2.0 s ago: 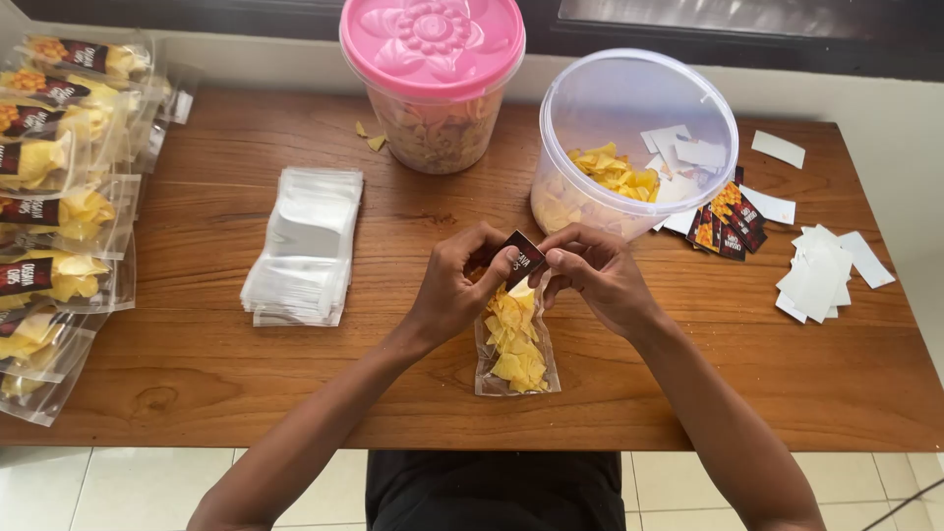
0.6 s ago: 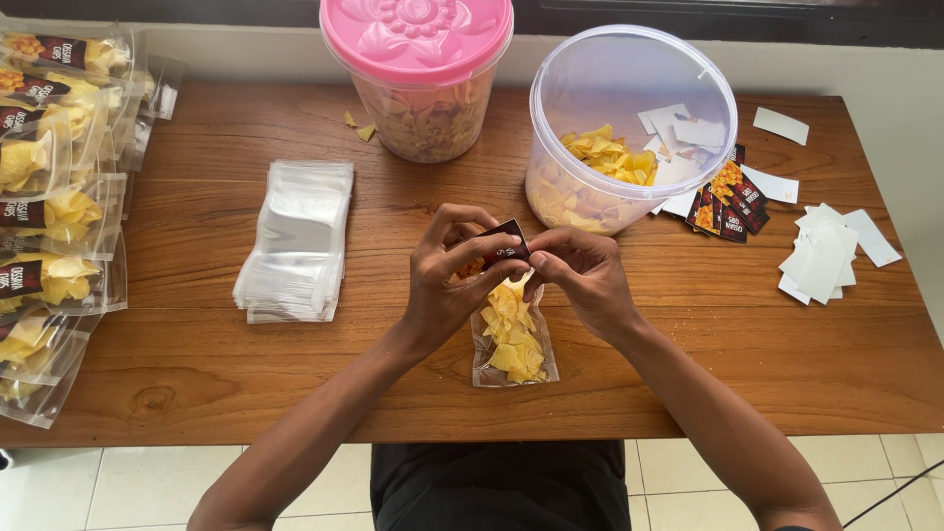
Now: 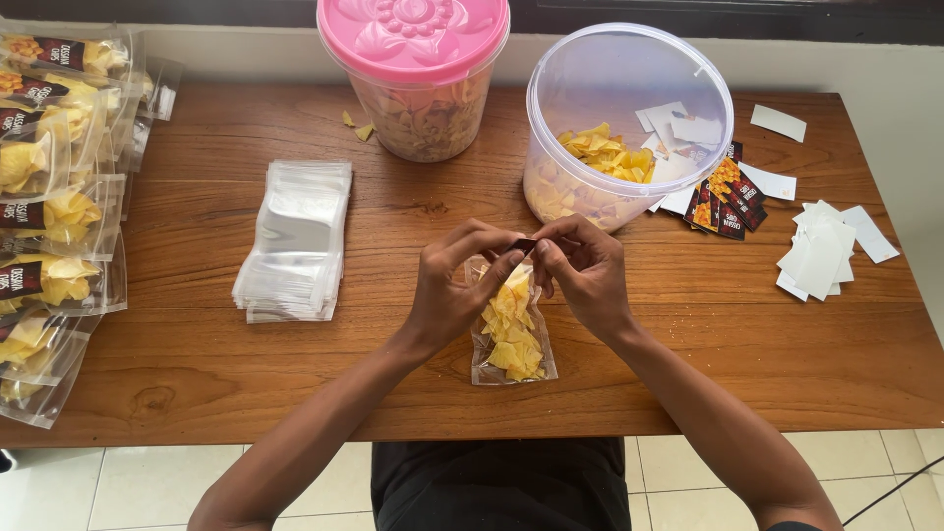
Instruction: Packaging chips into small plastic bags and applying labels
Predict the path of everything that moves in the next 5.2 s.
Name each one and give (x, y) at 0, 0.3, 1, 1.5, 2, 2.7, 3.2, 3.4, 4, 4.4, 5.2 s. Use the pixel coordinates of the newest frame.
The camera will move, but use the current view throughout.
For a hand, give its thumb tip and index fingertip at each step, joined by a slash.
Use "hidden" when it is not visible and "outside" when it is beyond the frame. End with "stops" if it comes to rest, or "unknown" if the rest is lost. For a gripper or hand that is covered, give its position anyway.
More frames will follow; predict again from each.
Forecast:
dark red cassava chips label: (524, 245) (529, 241) (502, 237) (505, 243) (508, 242) (513, 243) (507, 235) (510, 235) (507, 240) (502, 238) (513, 248)
white label backing paper: hidden (530, 238) (502, 234) (505, 240) (508, 239) (513, 240) (508, 232) (512, 232) (507, 237) (502, 235) (514, 245)
left hand: (521, 255)/(524, 237) (517, 258)/(526, 248) (515, 260)/(525, 254) (517, 263)/(525, 264) (513, 263)/(525, 258) (515, 273)/(540, 264) (505, 256)/(518, 245) (508, 260)/(521, 246) (507, 264)/(525, 258) (506, 268)/(528, 261) (511, 272)/(527, 263)
right hand: (538, 245)/(534, 240) (533, 261)/(538, 254) (528, 258)/(529, 251) (532, 261)/(533, 257) (534, 260)/(532, 258) (531, 262)/(534, 260) (524, 260)/(519, 251) (521, 260)/(520, 251) (527, 262)/(529, 257) (523, 262)/(526, 258) (531, 267)/(531, 268)

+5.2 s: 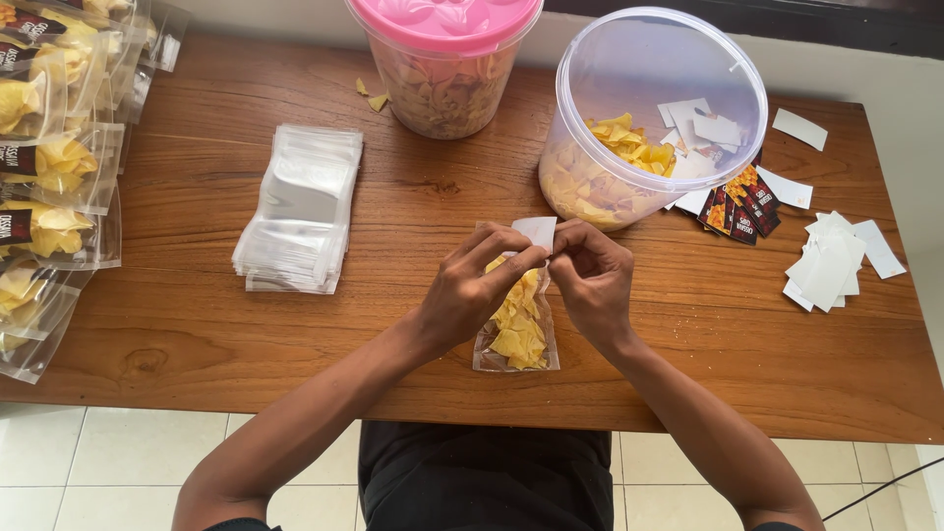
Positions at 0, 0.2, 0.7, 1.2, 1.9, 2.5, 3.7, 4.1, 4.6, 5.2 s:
left hand: (530, 259)/(548, 252) (531, 253)/(543, 246) (529, 258)/(542, 254) (531, 252)/(540, 249) (527, 249)/(539, 243) (529, 262)/(546, 255) (524, 245)/(525, 238) (524, 241)/(527, 240) (523, 238)/(528, 239) (538, 253)/(542, 250)
right hand: (547, 256)/(547, 257) (548, 255)/(548, 252) (538, 253)/(544, 248) (535, 252)/(540, 251) (542, 254)/(543, 250) (544, 252)/(547, 254) (534, 243)/(534, 238) (535, 247)/(538, 242) (537, 243)/(542, 242) (543, 250)/(551, 250)

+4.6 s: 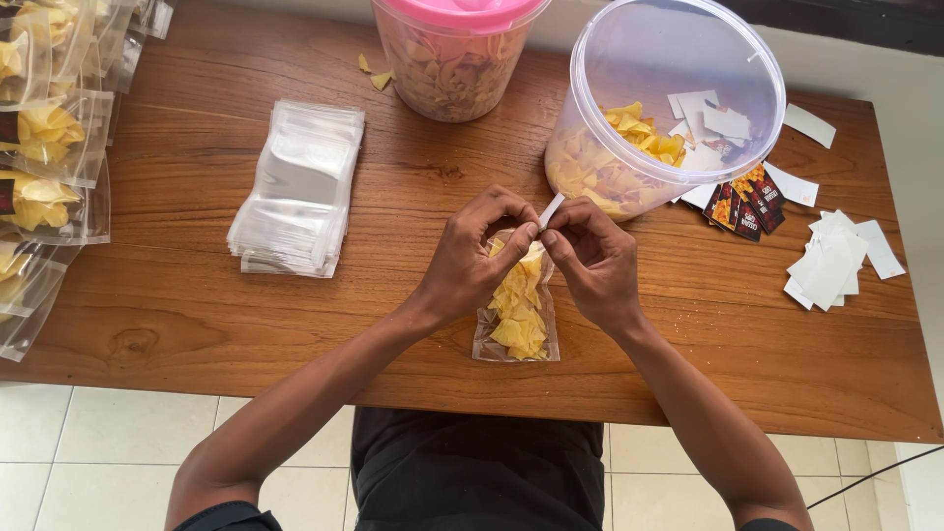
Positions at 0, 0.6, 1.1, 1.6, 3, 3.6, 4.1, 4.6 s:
dark red cassava chips label: (550, 211) (553, 213) (548, 211) (550, 214) (536, 255) (528, 267) (534, 281) (549, 246)
white label backing paper: (550, 209) (553, 211) (548, 209) (551, 211) (544, 223) (551, 236) (556, 246) (601, 267)
left hand: (532, 226)/(537, 226) (546, 241)/(550, 238) (539, 232)/(542, 231) (535, 223)/(539, 226) (536, 232)/(542, 223) (548, 235)/(543, 223) (553, 251)/(551, 240) (534, 221)/(526, 213)
right hand: (545, 232)/(549, 230) (549, 239)/(557, 239) (549, 238)/(554, 233) (540, 240)/(555, 219) (559, 231)/(551, 211) (565, 236)/(543, 216) (561, 242)/(553, 227) (619, 246)/(626, 228)

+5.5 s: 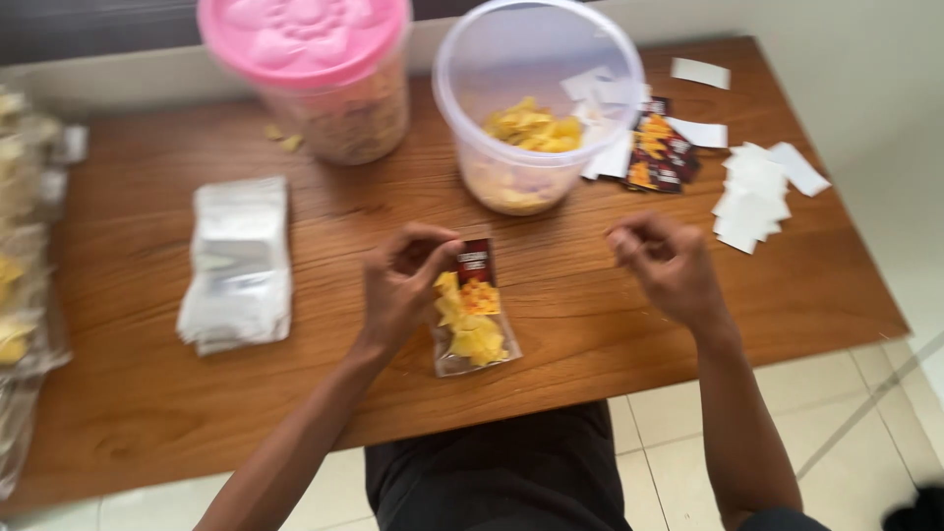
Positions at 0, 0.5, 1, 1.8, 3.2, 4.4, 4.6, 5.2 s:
dark red cassava chips label: (476, 276) (457, 282) (459, 304) (457, 309) (453, 306) (452, 310) (452, 309) (458, 304)
left hand: (459, 243)/(452, 232) (442, 246)/(440, 232) (450, 315)/(435, 247) (484, 329)/(443, 242) (487, 335)/(442, 246) (482, 335)/(437, 246) (473, 315)/(431, 245) (478, 336)/(435, 280)
right hand: (615, 235)/(607, 231) (447, 259)/(448, 244) (455, 284)/(459, 287) (455, 288)/(454, 289) (444, 282)/(449, 278) (451, 321)/(424, 273) (471, 301)/(462, 242) (481, 343)/(469, 278)

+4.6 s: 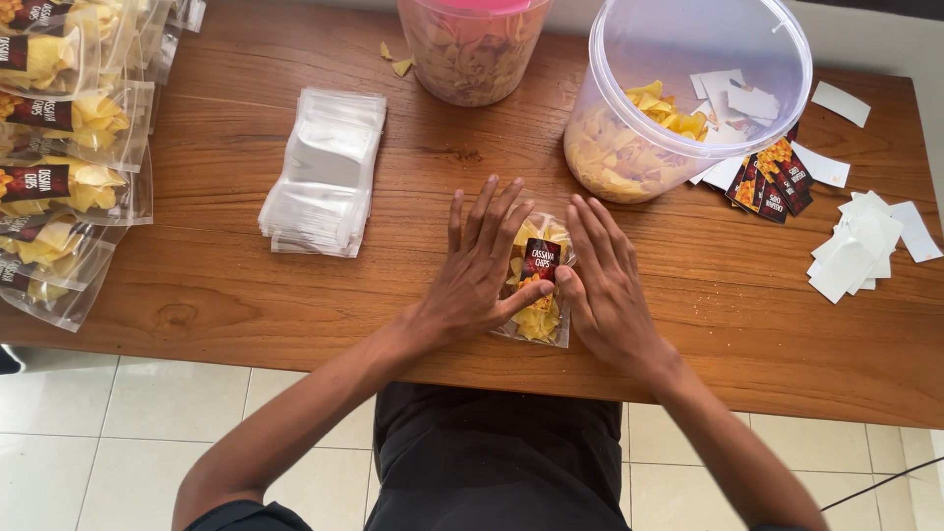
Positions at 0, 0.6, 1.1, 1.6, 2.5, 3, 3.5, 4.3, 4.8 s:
clear bag filled with chips: (537, 274) (540, 261) (553, 256) (551, 257) (551, 278) (447, 269) (369, 245) (47, 144) (47, 145)
dark red cassava chips label: (538, 271) (539, 270) (549, 266) (549, 265) (543, 293) (439, 280) (361, 241) (22, 140) (21, 142)
left hand: (557, 284)/(534, 203) (552, 305)/(523, 239) (549, 308)/(527, 245) (552, 311)/(540, 246) (522, 313)/(500, 249) (351, 298)/(354, 274) (332, 273)/(319, 238) (4, 187)/outside (474, 270)/(471, 237)
right hand: (561, 268)/(568, 207) (551, 314)/(557, 247) (544, 312)/(557, 248) (544, 312)/(548, 252) (563, 269)/(593, 189) (481, 257)/(457, 214) (443, 254)/(409, 234) (482, 286)/(455, 274) (500, 266)/(469, 218)

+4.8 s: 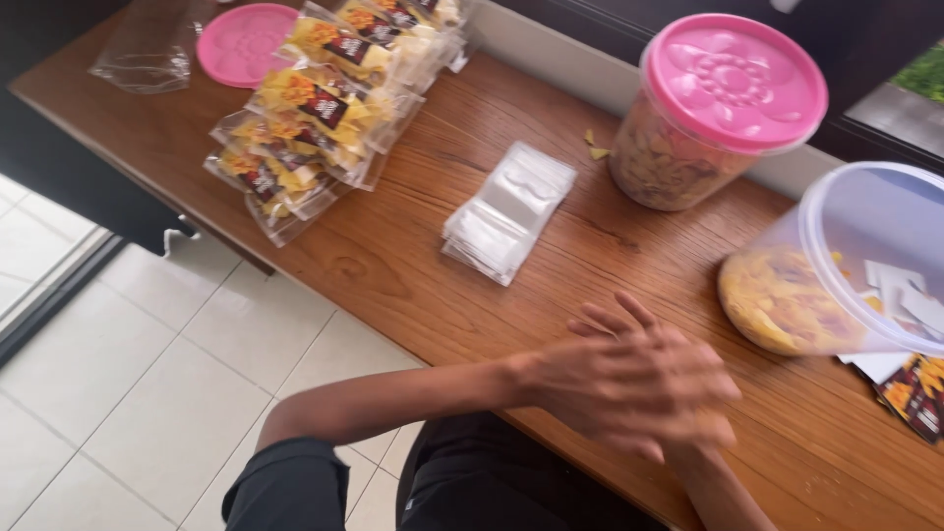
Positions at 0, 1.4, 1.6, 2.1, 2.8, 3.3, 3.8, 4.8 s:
left hand: (620, 343)/(632, 314) (761, 365)/(815, 352) (761, 291)/(789, 250) (783, 256)/(831, 263) (575, 192)/(553, 159) (563, 202)/(547, 188) (543, 206)/(536, 181) (545, 131)/(523, 136)
right hand: (648, 350)/(634, 298) outside/(859, 274) outside/(844, 284) (859, 329)/(860, 310) (858, 295)/(920, 253) (672, 290)/(669, 276) (546, 201)/(564, 184) (572, 174)/(568, 169)

